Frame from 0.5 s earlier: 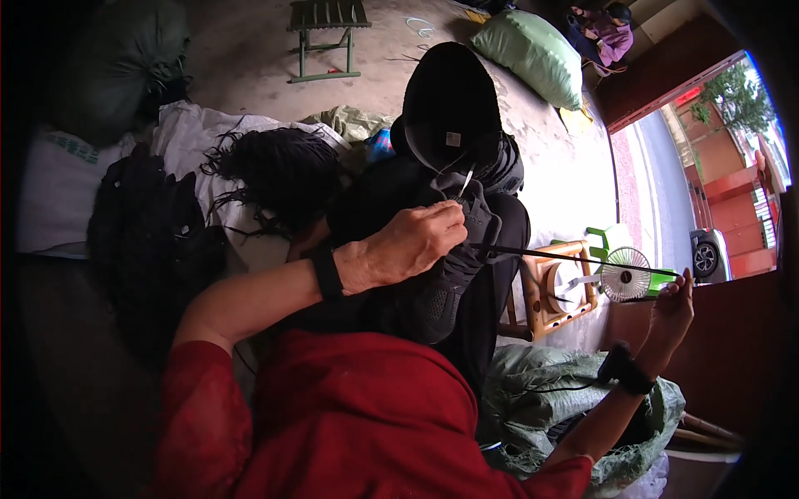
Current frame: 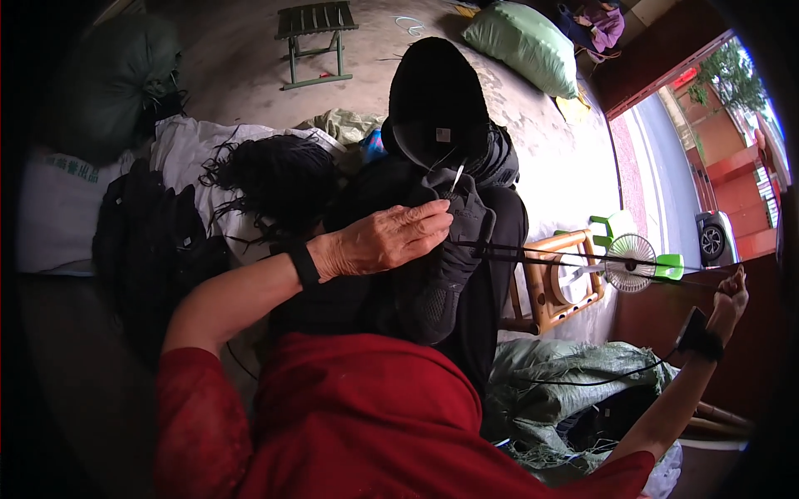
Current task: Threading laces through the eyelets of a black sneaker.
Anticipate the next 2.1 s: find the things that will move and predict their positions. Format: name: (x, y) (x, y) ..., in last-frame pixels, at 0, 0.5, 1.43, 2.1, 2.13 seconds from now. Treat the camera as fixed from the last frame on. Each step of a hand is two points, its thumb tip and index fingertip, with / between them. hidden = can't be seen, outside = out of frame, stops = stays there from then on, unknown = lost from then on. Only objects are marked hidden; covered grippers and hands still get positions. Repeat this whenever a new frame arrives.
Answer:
black shoelace: (587, 259) (604, 260) (463, 260) stops
left hand: (421, 238)/(440, 231) (508, 228)/(519, 212) (431, 253)/(442, 243) (428, 248)/(437, 246) (428, 248)/(439, 245)

